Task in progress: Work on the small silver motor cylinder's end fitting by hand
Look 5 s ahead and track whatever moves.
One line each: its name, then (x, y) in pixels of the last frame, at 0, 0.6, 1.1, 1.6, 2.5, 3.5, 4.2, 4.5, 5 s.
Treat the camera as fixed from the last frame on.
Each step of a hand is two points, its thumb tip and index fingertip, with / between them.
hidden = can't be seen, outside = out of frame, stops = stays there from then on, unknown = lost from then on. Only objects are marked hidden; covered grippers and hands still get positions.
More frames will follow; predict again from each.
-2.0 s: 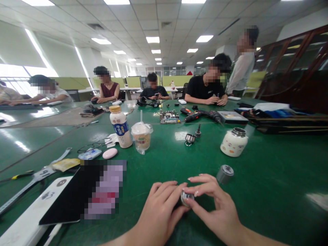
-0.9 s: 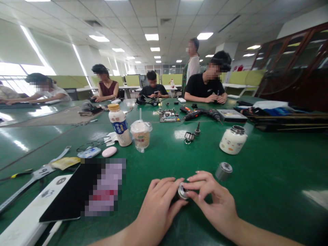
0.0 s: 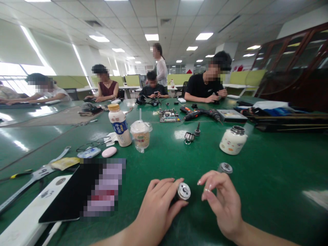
right hand: (204, 186)/(207, 194) (203, 185)/(199, 204) (186, 192)/(181, 183) (187, 179)/(183, 176) (190, 185)/(194, 187) (187, 189)/(189, 188) (191, 176)/(194, 181) (182, 184)/(186, 189) (181, 183)/(189, 183)

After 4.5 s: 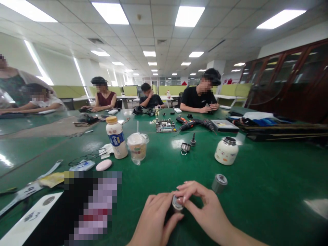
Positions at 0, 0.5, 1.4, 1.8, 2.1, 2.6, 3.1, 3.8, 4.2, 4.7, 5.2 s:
right hand: (178, 198)/(182, 204) (177, 198)/(185, 197) (185, 188)/(191, 190) (177, 198)/(183, 199) (179, 197)/(184, 193) (186, 191)/(188, 193) (177, 198)/(183, 202) (188, 195)/(193, 194) outside (182, 200)/(176, 197) (176, 200)/(170, 197)

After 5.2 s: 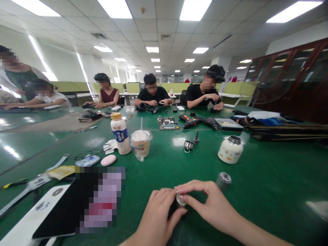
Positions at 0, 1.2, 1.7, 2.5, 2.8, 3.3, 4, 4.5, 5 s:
right hand: (181, 195)/(174, 193) (188, 180)/(193, 178) (188, 187)/(189, 184) (183, 197)/(192, 204) (190, 197)/(188, 196) (186, 197)/(185, 195) (190, 182)/(194, 180) (185, 192)/(187, 195) (184, 191)/(189, 187)

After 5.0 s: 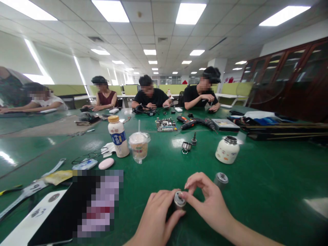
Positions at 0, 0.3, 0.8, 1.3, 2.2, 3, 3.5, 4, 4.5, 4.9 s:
left hand: (182, 213)/(184, 195) (181, 213)/(183, 194) (181, 213)/(182, 194) (181, 212)/(183, 195) (181, 212)/(182, 193) (181, 212)/(184, 195) (181, 213)/(182, 194) (182, 212)/(184, 196) (179, 201)/(182, 190) (167, 188)/(170, 185)
right hand: (182, 193)/(187, 189) (181, 193)/(185, 188) (188, 184)/(191, 181) (180, 197)/(183, 191) (190, 185)/(194, 185) (182, 195)/(186, 191) (186, 186)/(188, 184) (180, 196)/(184, 197) (181, 215)/(175, 194) (177, 213)/(173, 199)

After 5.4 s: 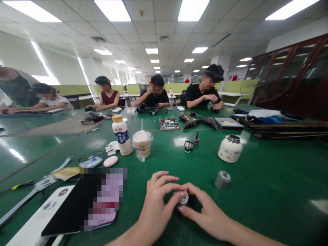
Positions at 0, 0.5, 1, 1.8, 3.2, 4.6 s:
left hand: (181, 191)/(185, 190) (180, 193)/(185, 178) (166, 185)/(167, 177) (179, 195)/(182, 176) (182, 195)/(180, 172) (181, 193)/(181, 173)

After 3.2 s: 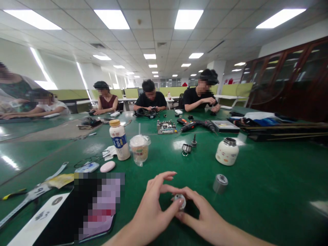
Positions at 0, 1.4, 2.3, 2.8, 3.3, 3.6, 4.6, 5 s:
left hand: (179, 200)/(176, 176) (178, 198)/(178, 177) (179, 199)/(180, 186) (169, 186)/(167, 180) (172, 190)/(168, 179) (181, 199)/(178, 180) (166, 186)/(164, 176) (177, 200)/(179, 181)

